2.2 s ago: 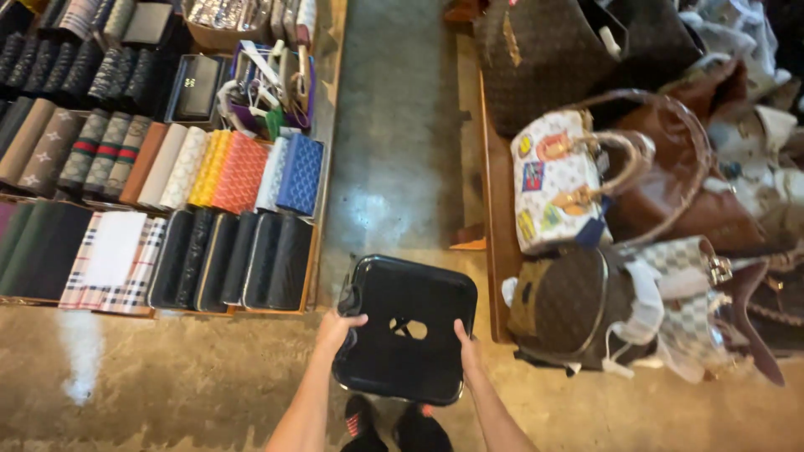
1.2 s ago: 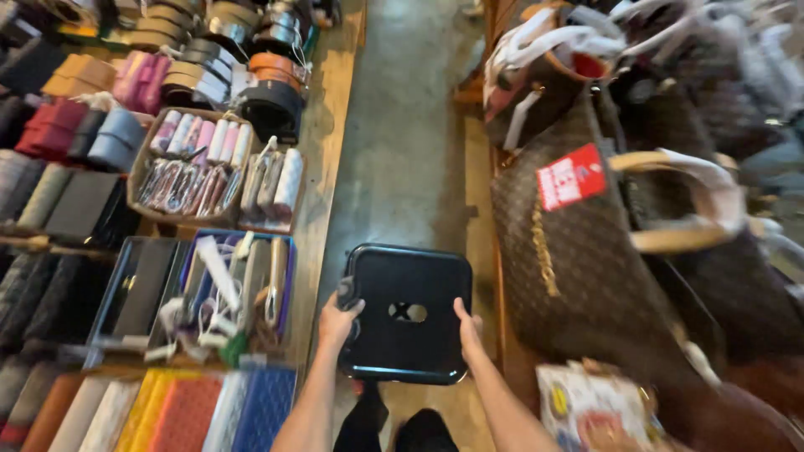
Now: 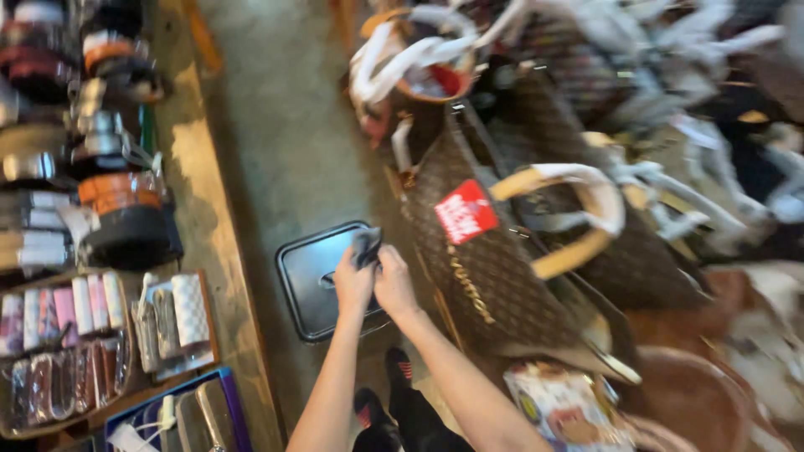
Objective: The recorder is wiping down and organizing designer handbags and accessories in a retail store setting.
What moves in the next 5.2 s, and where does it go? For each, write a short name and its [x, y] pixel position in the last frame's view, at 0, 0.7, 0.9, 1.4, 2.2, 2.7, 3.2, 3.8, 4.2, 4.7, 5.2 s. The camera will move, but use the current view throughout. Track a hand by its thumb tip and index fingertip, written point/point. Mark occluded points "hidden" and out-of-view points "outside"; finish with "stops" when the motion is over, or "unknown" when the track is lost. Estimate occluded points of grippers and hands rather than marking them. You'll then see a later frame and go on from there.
gray cleaning cloth: [366, 247] [497, 235] [501, 241] [442, 249] [324, 242] [331, 260] [389, 308] [338, 326] [340, 313] [321, 245] [277, 224]
brown monogram tote with red tag: [490, 264] [487, 282] [488, 287] [427, 273] [380, 265] [350, 272] [344, 263] [351, 269] [349, 266] [330, 252] [326, 254]
left hand: [372, 255]/[363, 246] [505, 245]/[482, 246] [506, 259]/[486, 253] [446, 262]/[433, 257] [334, 256]/[340, 248] [336, 272]/[336, 263] [390, 320]/[378, 298] [350, 345]/[336, 336] [356, 329]/[342, 318] [327, 270]/[318, 248] [293, 232]/[290, 221]
right hand: [377, 263]/[372, 247] [518, 305]/[546, 240] [519, 309]/[527, 264] [477, 315]/[477, 283] [353, 292]/[332, 265] [357, 299]/[349, 261] [379, 266]/[376, 248] [384, 272]/[383, 248] [380, 287]/[386, 239] [303, 208]/[302, 169] [325, 161]/[308, 130]

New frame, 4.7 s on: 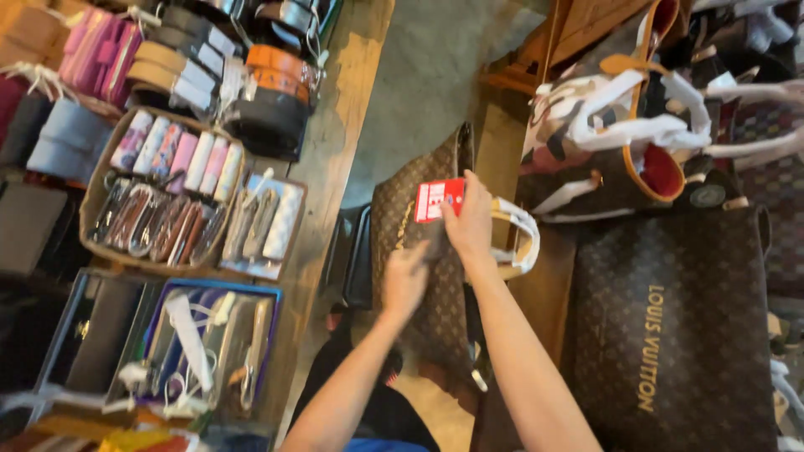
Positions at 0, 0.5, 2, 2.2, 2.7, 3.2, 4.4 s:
gray cleaning cloth: [430, 241] [400, 195] [381, 215] [422, 164] [397, 302] [420, 303] [476, 343]
brown monogram tote with red tag: [425, 245] [419, 240] [423, 239] [424, 242] [429, 251] [438, 269] [466, 266]
left hand: [421, 266]/[426, 243] [411, 212]/[412, 199] [384, 234]/[380, 220] [414, 185]/[414, 170] [401, 326]/[395, 307] [421, 327]/[420, 310] [458, 332]/[468, 306]
right hand: [443, 204]/[469, 171] [493, 177]/[503, 142] [447, 187]/[457, 183] [446, 190]/[459, 187] [460, 287]/[467, 266] [479, 349]/[485, 321] [510, 367]/[519, 333]

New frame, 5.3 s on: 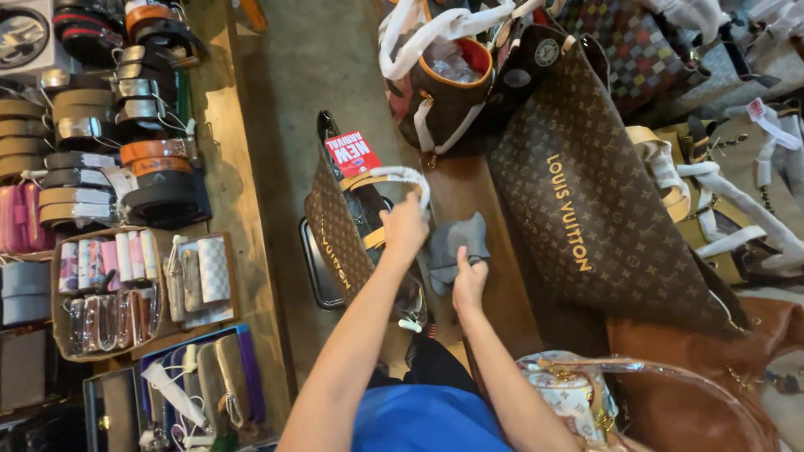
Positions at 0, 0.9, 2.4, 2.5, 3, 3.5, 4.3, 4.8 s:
gray cleaning cloth: [456, 247] [391, 244] [366, 169] [352, 159] [327, 129] [369, 167] [389, 218] [404, 297]
brown monogram tote with red tag: [354, 226] [357, 226] [349, 226] [349, 224] [345, 215] [342, 214] [346, 226] [352, 229]
left hand: [425, 219]/[414, 194] [358, 248]/[361, 233] [339, 218]/[331, 214] [335, 215]/[330, 216] [323, 217]/[315, 218] [320, 225]/[312, 223] [324, 246]/[323, 241] [334, 236]/[327, 234]
right hand: [463, 248]/[458, 250] [388, 261]/[390, 271] [358, 177]/[368, 191] [349, 173]/[359, 169] [324, 150]/[327, 163] [359, 179]/[361, 179] [381, 238]/[401, 236] [397, 302]/[382, 303]

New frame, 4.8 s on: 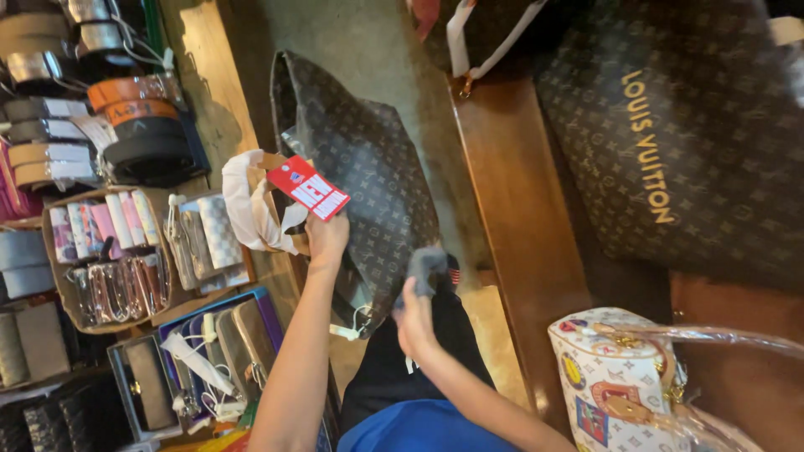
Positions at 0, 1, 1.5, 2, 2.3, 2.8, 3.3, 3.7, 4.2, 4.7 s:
gray cleaning cloth: [425, 270] [401, 204] [411, 172] [434, 201] [442, 235] [403, 218] [364, 115] [408, 252] [429, 320] [379, 334]
brown monogram tote with red tag: [362, 195] [353, 213] [345, 192] [354, 193] [354, 198] [352, 203] [347, 202] [349, 204] [359, 225] [341, 243]
left hand: [341, 204]/[333, 201] [307, 232]/[291, 211] [374, 222]/[371, 187] [387, 212]/[377, 186] [386, 213]/[376, 187] [368, 231]/[368, 203] [371, 255]/[359, 227] [366, 262]/[362, 231] [446, 350]/[435, 323] [369, 330]/[371, 324]
right hand: [418, 277]/[400, 276] [377, 244]/[380, 217] [389, 214]/[389, 189] [438, 221]/[429, 214] [443, 241]/[439, 245] [392, 261]/[395, 235] [356, 156]/[374, 145] [406, 302]/[409, 280] [454, 308]/[432, 306] [421, 302]/[442, 263]

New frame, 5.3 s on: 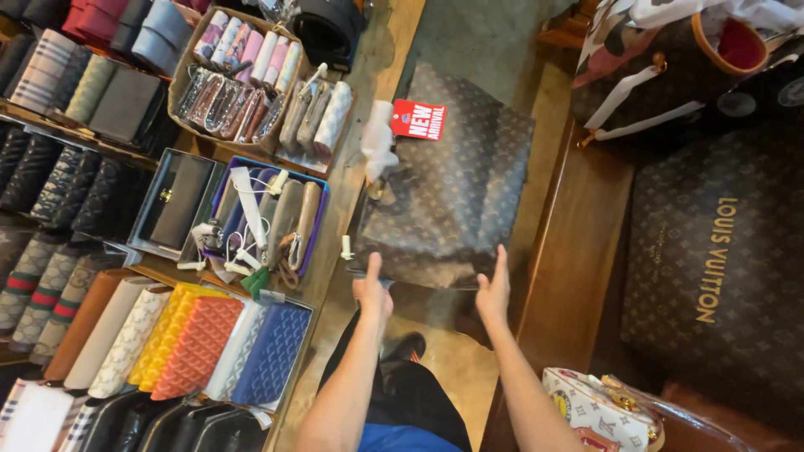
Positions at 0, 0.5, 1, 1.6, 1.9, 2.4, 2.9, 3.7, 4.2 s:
gray cleaning cloth: [367, 276] [429, 230] [431, 201] [488, 138] [489, 161] [508, 137] [612, 149] [680, 216] outside
brown monogram tote with red tag: [446, 176] [454, 167] [479, 174] [481, 189] [479, 198] [498, 215] [605, 257] [644, 294] [662, 271]
left hand: [373, 256]/[372, 253] [449, 243]/[428, 233] [443, 221]/[430, 209] [492, 164]/[484, 163] [482, 171]/[470, 168] [512, 161]/[503, 164] [634, 180]/[628, 180] [688, 245]/[685, 240] outside
right hand: [481, 276]/[503, 244] [492, 228]/[500, 211] [465, 217]/[475, 203] [509, 196]/[503, 193] [513, 193]/[506, 190] [544, 178]/[530, 175] [703, 207]/[696, 196] [731, 258]/[717, 257] outside

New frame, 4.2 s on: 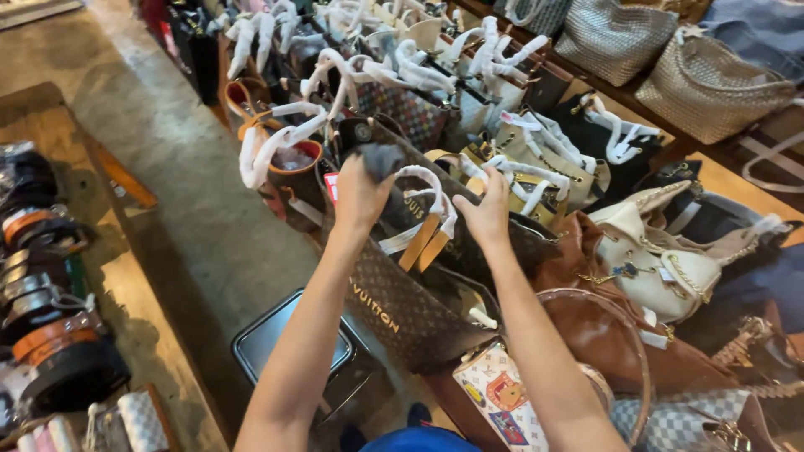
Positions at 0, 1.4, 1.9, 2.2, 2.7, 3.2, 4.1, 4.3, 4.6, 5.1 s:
gray cleaning cloth: [379, 161] [474, 47] outside [263, 13] [106, 88] [255, 251] [306, 340] [307, 333] [316, 346] [272, 295]
large brown monogram tote: [459, 220] [477, 153] [397, 85] [293, 75] [202, 191] [283, 293] [286, 321] [287, 321] [290, 325] [285, 318]
left hand: [396, 175]/[387, 152] [452, 69]/[456, 67] outside unknown
right hand: [456, 197]/[491, 165] [516, 117]/[526, 113] [455, 13]/[463, 8] outside [211, 128]/[211, 116] [291, 282]/[293, 267] [318, 323]/[317, 322] [320, 320]/[321, 323] [319, 315]/[320, 318] [314, 332]/[314, 313]

